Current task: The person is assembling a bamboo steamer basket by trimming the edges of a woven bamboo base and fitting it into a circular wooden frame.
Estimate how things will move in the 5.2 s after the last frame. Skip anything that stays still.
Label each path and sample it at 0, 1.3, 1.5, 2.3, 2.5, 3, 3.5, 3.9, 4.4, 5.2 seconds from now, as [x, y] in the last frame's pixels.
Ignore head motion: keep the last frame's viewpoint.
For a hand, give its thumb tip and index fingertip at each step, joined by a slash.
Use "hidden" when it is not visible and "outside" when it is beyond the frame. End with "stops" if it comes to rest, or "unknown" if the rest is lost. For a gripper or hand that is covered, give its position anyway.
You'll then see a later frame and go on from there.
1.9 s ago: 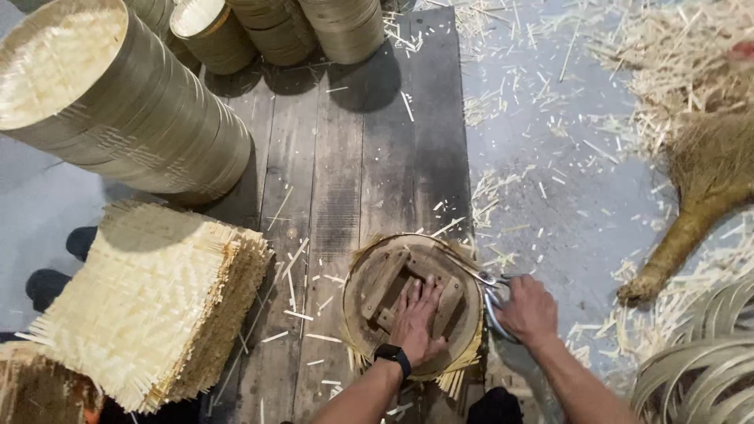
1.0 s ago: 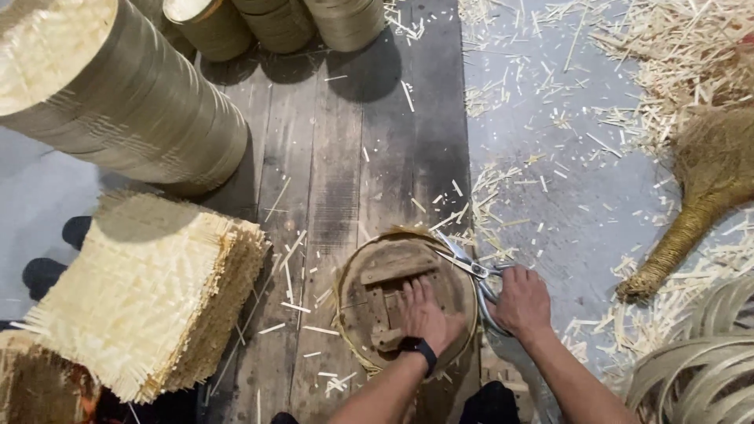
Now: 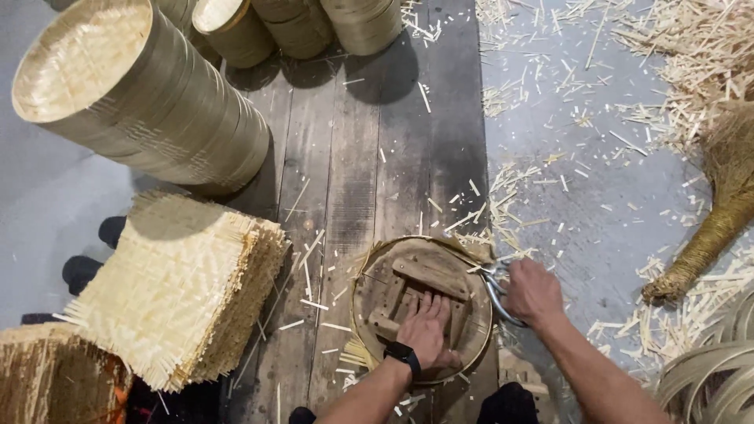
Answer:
large metal scissors: [494, 278] [492, 281] [502, 289] [496, 285] [506, 294] [507, 294] [507, 288] [513, 295] [516, 302] [582, 273]
left hand: [453, 342]/[442, 297] [464, 333]/[426, 270] [454, 338]/[432, 276] [431, 358]/[448, 295] [454, 309]/[404, 281] [462, 334]/[422, 281] [454, 350]/[433, 291] [432, 356]/[434, 303] [413, 338]/[436, 314] [463, 211]/[467, 160]
right hand: [501, 286]/[518, 274] [489, 298]/[517, 280] [514, 295]/[524, 289] [513, 297]/[521, 284] [508, 306]/[525, 291] [511, 305]/[525, 294] [510, 298]/[527, 293] [534, 298]/[534, 290] [534, 301]/[534, 289] [561, 314]/[612, 301]

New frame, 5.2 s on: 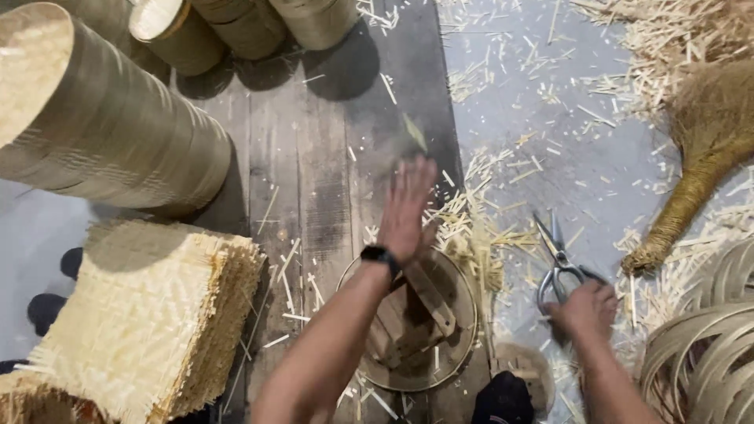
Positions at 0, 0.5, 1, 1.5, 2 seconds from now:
round wooden mold: [412, 320] [422, 314] [420, 311] [422, 305] [419, 297]
round woven bamboo tray with rim: [412, 322] [422, 315] [420, 313] [423, 306] [420, 297]
left hand: [433, 214]/[430, 163] [450, 251]/[424, 215] [396, 248]/[384, 253] [360, 288]/[353, 284] [374, 336]/[371, 336]
right hand: [545, 304]/[594, 286] [474, 316]/[482, 316] [480, 335]/[484, 339] [487, 310]/[493, 302] [487, 321]/[490, 326]

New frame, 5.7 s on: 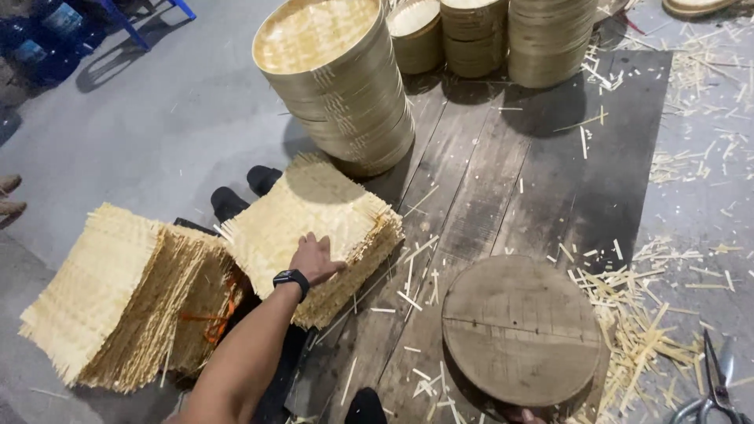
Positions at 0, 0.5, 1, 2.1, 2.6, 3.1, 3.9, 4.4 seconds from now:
square woven bamboo mat: [304, 226] [300, 233] [293, 232] [519, 337] [568, 359] [518, 328] [501, 300] [505, 336]
left hand: [345, 266]/[324, 249] [341, 261]/[324, 252] [321, 243]/[319, 247] [442, 308]/[430, 306] [529, 415]/[529, 415] [442, 309]/[426, 295] [486, 369]/[495, 312] [534, 374]/[516, 307]

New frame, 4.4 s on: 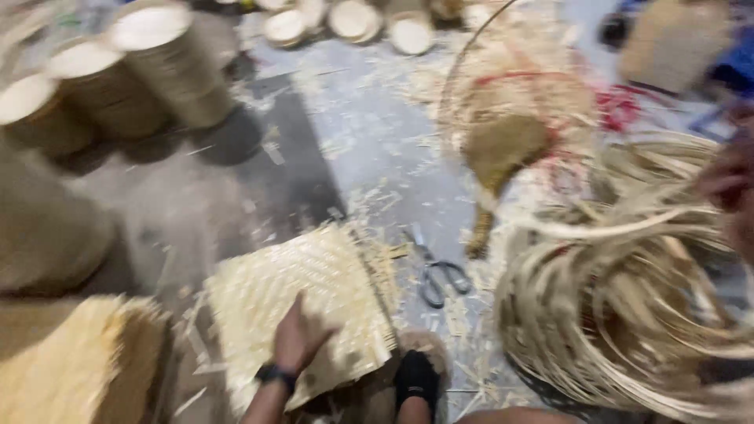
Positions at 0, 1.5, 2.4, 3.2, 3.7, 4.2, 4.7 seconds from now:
square woven bamboo mat: [300, 318] [313, 307] stops
thin bamboo hoop: hidden [326, 346] [298, 289] [292, 276] [316, 310] [317, 305] [320, 298]
left hand: [338, 328]/[302, 290] [235, 284]/[269, 336] [186, 272]/[200, 288] [195, 311]/[215, 310] [251, 337]/[240, 334] [254, 337]/[244, 334] [256, 333]/[251, 330]

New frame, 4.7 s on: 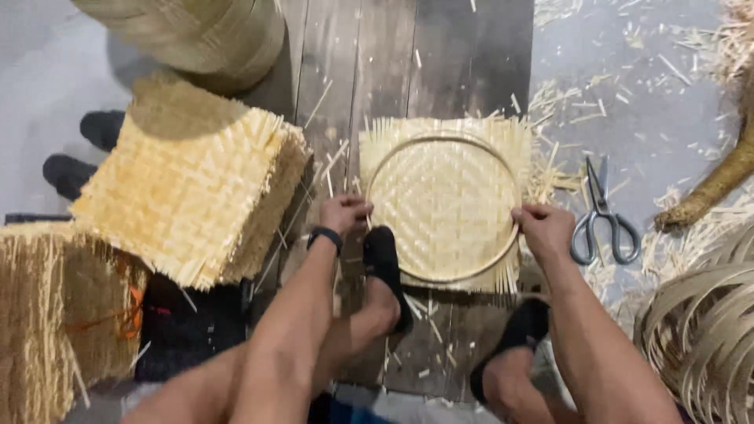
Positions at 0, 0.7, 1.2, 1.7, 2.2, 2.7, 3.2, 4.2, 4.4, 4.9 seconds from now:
large metal scissors: [602, 211] [602, 211] [602, 211] [602, 211] [602, 211] [602, 211] [602, 211] [602, 211] [587, 232] [561, 258]
round wooden mold: hidden hidden hidden hidden hidden hidden hidden [459, 245] [460, 242] [462, 224]
square woven bamboo mat: [444, 206] [447, 204] [448, 197] [449, 216] [438, 226] [438, 229] [441, 223] [468, 241] [468, 239] [470, 219]
thin bamboo hoop: [443, 208] [450, 215] [448, 207] [448, 219] [437, 228] [437, 231] [441, 226] [468, 242] [468, 239] [470, 219]
left hand: [368, 213]/[363, 208] [431, 158]/[426, 141] [440, 144]/[441, 142] [444, 141]/[435, 151] [435, 150]/[420, 166] [386, 169]/[384, 184] [345, 206]/[343, 204] [399, 196]/[379, 196] [481, 204]/[424, 197] [504, 241]/[473, 190]
right hand: [514, 218]/[521, 215] [420, 270]/[436, 220] [444, 203]/[447, 193] [486, 141]/[491, 138] [496, 169]/[490, 195] [501, 183]/[498, 206] [569, 229]/[575, 243] [551, 247]/[553, 242] [569, 272]/[599, 257] [548, 280]/[565, 276]

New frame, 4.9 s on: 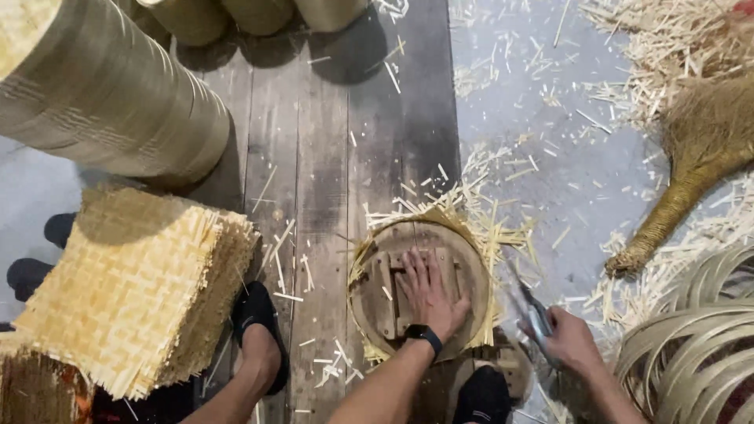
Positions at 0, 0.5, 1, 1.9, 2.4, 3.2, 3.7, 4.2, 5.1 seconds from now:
large metal scissors: [534, 309] [523, 292] [520, 293] [517, 305] [518, 301] [518, 284] [512, 286] [500, 274] [502, 283]
round wooden mold: [421, 289] [424, 293] [424, 305] [416, 307] [421, 300] [422, 303] [419, 308] [416, 304] [423, 306]
square woven bamboo mat: [421, 290] [426, 294] [426, 307] [418, 308] [423, 302] [424, 305] [421, 310] [420, 306] [426, 307]
thin bamboo hoop: [421, 290] [426, 294] [426, 307] [418, 308] [423, 302] [423, 305] [421, 310] [420, 306] [426, 307]
left hand: [467, 301]/[426, 254] [463, 314]/[436, 254] [455, 336]/[451, 273] [466, 322]/[432, 271] [469, 311]/[420, 271] [457, 354]/[431, 287] [428, 360]/[436, 299] [462, 297]/[404, 262] [459, 341]/[447, 270]
right hand: [527, 331]/[546, 324] [529, 308]/[539, 299] [515, 303]/[535, 286] [514, 315]/[536, 295] [512, 304]/[532, 294] [514, 295]/[531, 288] [503, 296]/[523, 279] [503, 298]/[521, 277] [512, 302]/[529, 282]

